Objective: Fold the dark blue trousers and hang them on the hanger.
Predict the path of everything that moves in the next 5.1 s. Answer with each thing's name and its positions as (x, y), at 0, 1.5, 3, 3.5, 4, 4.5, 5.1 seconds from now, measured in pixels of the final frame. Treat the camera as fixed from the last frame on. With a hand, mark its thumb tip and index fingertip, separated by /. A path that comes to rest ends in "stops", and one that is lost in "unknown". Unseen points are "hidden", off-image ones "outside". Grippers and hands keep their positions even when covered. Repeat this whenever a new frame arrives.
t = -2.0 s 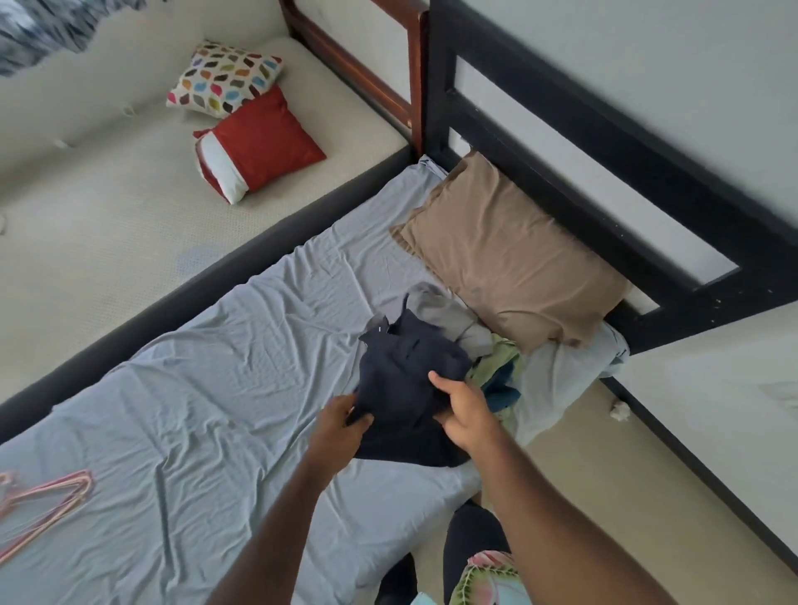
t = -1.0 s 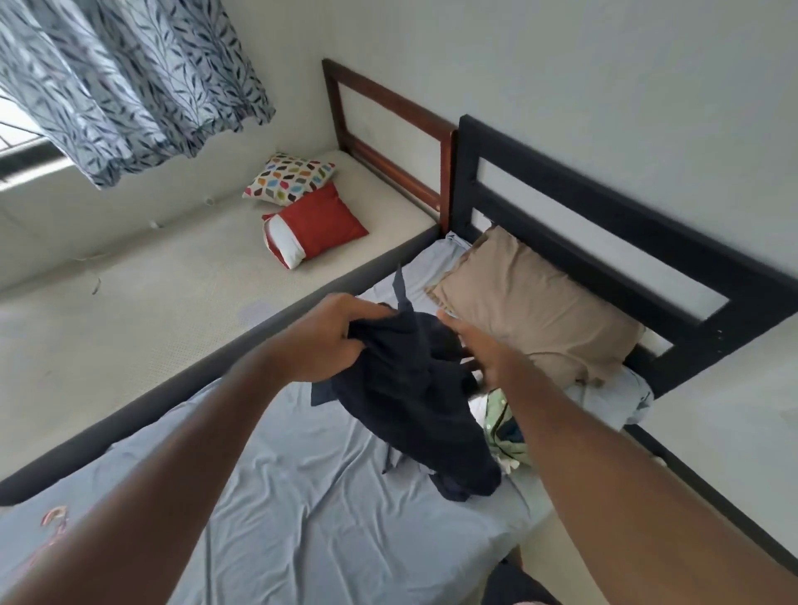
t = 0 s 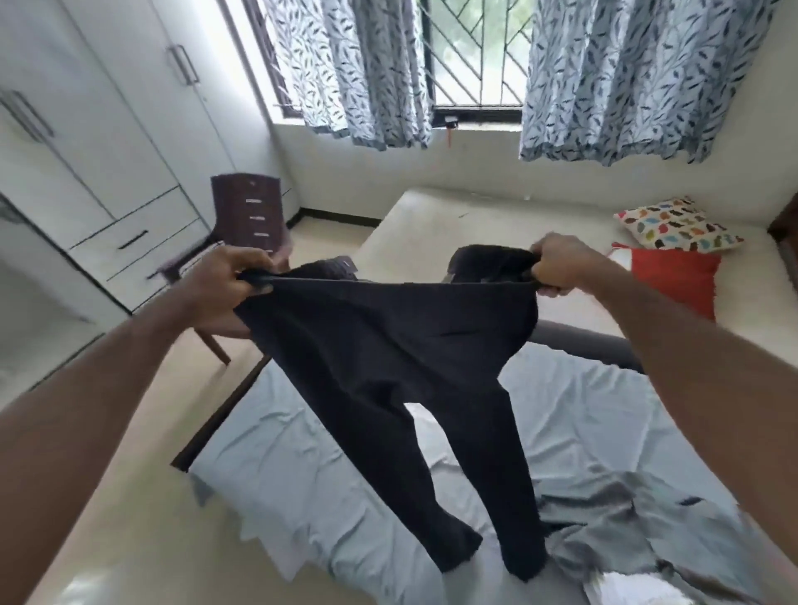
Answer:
dark blue trousers: (405, 355) (187, 290) (380, 466) (391, 469) stops
left hand: (267, 297)/(279, 287) (63, 339)/(58, 332) (399, 503)/(396, 513) (409, 504)/(410, 508) (420, 502)/(420, 499) stops
right hand: (542, 281)/(534, 287) (285, 201)/(272, 207) (438, 510)/(423, 476) (439, 483)/(437, 485) (428, 501)/(423, 504) (426, 497)/(428, 496) (428, 497)/(432, 493)

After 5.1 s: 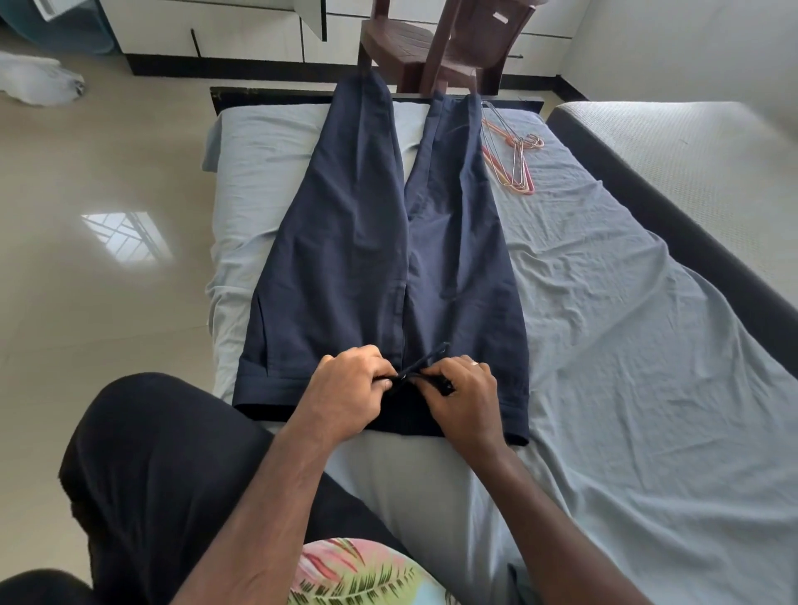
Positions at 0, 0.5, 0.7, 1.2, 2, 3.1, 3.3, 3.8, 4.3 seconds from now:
dark blue trousers: (399, 268) (403, 266) (401, 265) (400, 266) (402, 267) (412, 280) (414, 294) (414, 316) (407, 292)
left hand: (389, 377)/(399, 374) (455, 378)/(445, 367) (446, 372)/(444, 368) (435, 368)/(442, 378) (441, 380)/(446, 380) (236, 400)/(251, 403) (223, 430)/(255, 435) (326, 457)/(272, 459) (417, 359)/(402, 351)
right hand: (415, 376)/(426, 380) (454, 405)/(456, 389) (462, 407)/(460, 390) (455, 383)/(448, 380) (462, 383)/(467, 385) (535, 442)/(537, 444) (556, 459)/(559, 464) (511, 458)/(558, 467) (428, 360)/(418, 349)

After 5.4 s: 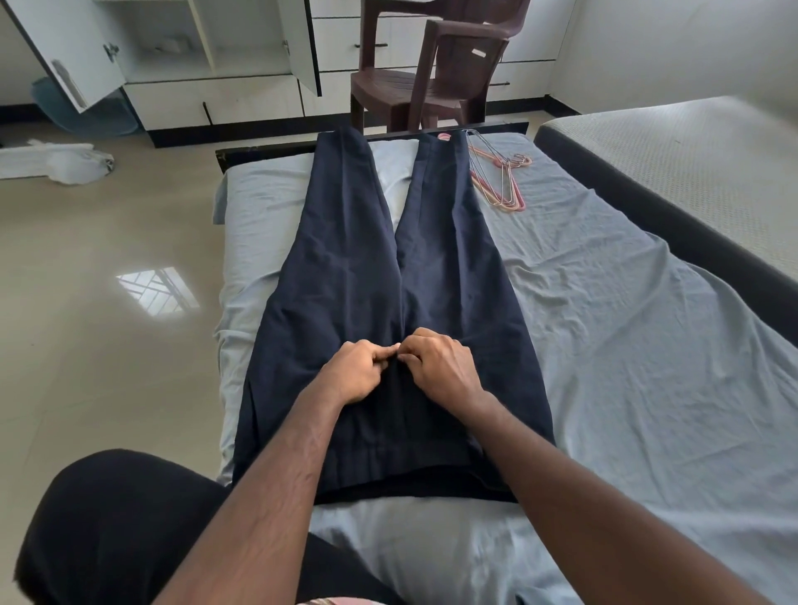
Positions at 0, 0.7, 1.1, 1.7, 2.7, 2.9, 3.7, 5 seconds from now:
left hand: (382, 360)/(403, 345) (386, 361)/(403, 342) (385, 372)/(397, 343) (301, 416)/(277, 397) (248, 427)/(196, 405) (235, 349)/(206, 347) (234, 128)/(222, 137) (380, 105)/(376, 115)
right hand: (403, 351)/(402, 354) (405, 424)/(401, 430) (408, 440)/(403, 445) (437, 429)/(435, 415) (465, 414)/(488, 380) (380, 362)/(395, 342) (320, 151)/(323, 161) (438, 129)/(428, 138)

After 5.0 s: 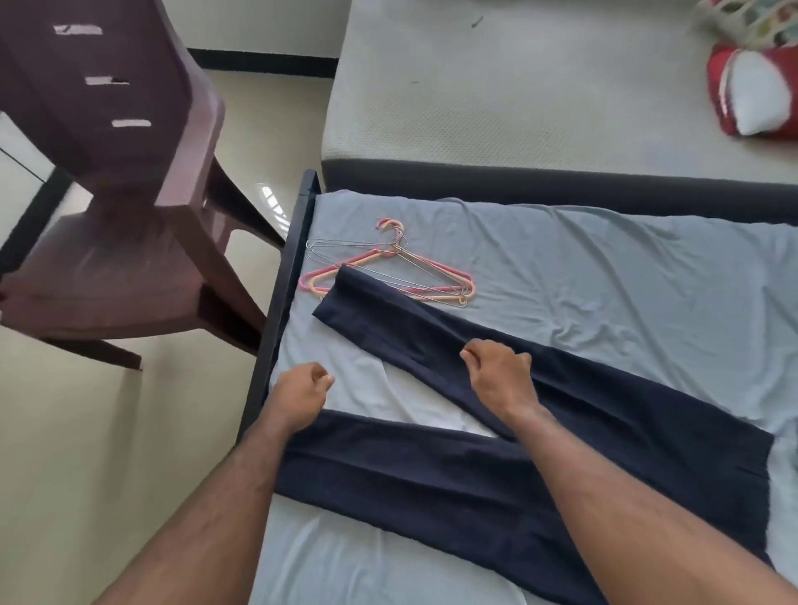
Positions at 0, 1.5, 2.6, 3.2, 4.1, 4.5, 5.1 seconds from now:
dark blue trousers: (549, 455) (503, 440) (531, 465) (509, 490) (507, 492) (501, 496) (522, 509)
left hand: (328, 376)/(326, 383) (369, 289)/(364, 274) (326, 316)/(331, 317) (231, 499)/(253, 497) (468, 553)/(459, 535) (577, 534)/(575, 530) (556, 550)/(571, 564)
right hand: (471, 349)/(469, 364) (492, 323)/(488, 326) (515, 371)/(520, 371) (491, 545)/(505, 542) (580, 547)/(559, 532) (677, 517)/(644, 499) outside

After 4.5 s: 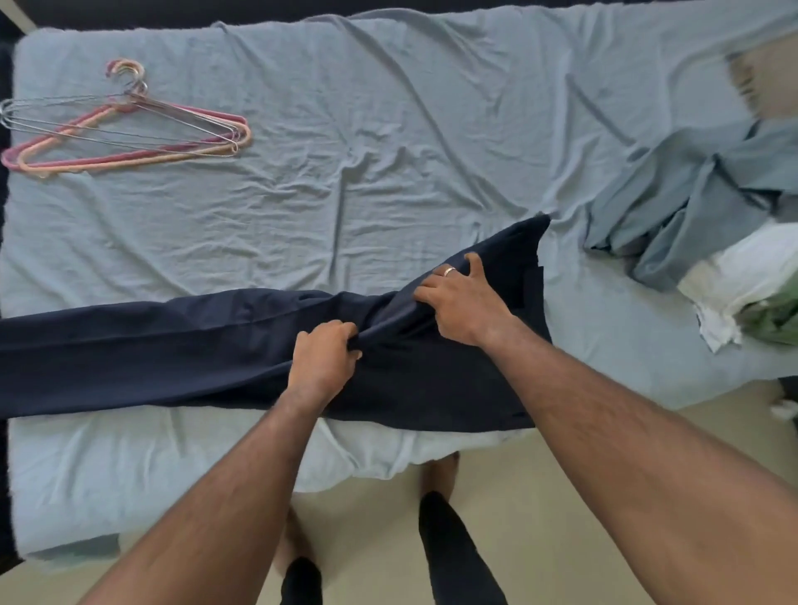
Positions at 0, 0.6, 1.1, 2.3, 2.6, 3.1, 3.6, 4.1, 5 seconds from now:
dark blue trousers: (337, 349) (391, 349) (379, 368) (476, 329) (448, 332) (429, 339) (425, 342) (358, 353) (320, 367)
left hand: (357, 351)/(353, 347) (342, 371)/(351, 378) (326, 410)/(341, 409) (477, 383)/(476, 348) (443, 398)/(448, 379) (365, 405)/(389, 401) (224, 390)/(205, 386) (120, 359)/(121, 384) (110, 359)/(87, 380)
right hand: (447, 309)/(422, 302) (570, 284)/(559, 283) (558, 434)/(549, 416) (633, 301)/(646, 301) (581, 342)/(593, 334) (520, 392)/(513, 392) (388, 397)/(368, 381) (241, 412)/(233, 381) (192, 387)/(197, 390)

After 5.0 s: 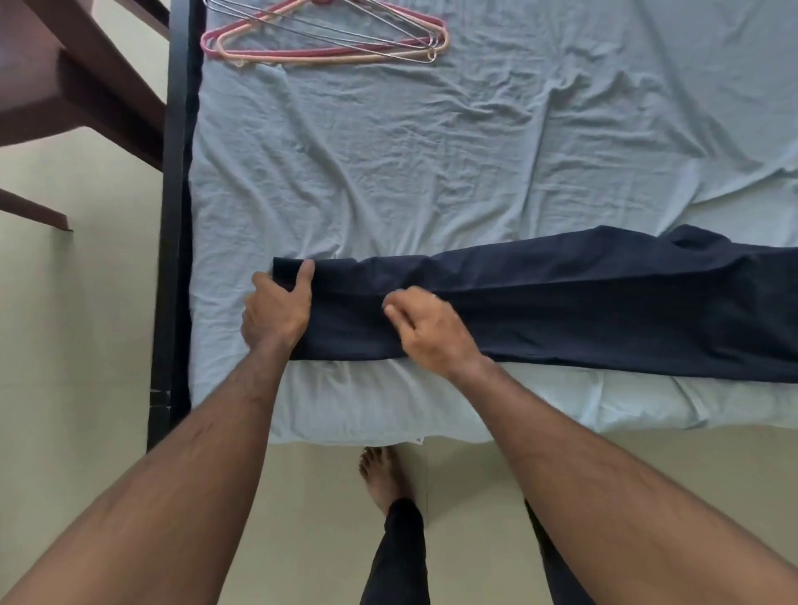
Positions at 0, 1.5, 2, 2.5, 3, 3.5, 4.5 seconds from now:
dark blue trousers: (561, 303) outside outside outside outside outside hidden
left hand: (303, 266)/(269, 286) (729, 332)/(716, 296) (736, 335)/(736, 260) (777, 315)/(765, 247) (720, 340)/(731, 241) (696, 216)/(666, 156) (315, 85)/(303, 76)
right hand: (390, 307)/(387, 312) (663, 270)/(642, 278) outside outside (759, 340)/outside (731, 229)/(726, 190) (434, 40)/(438, 37)

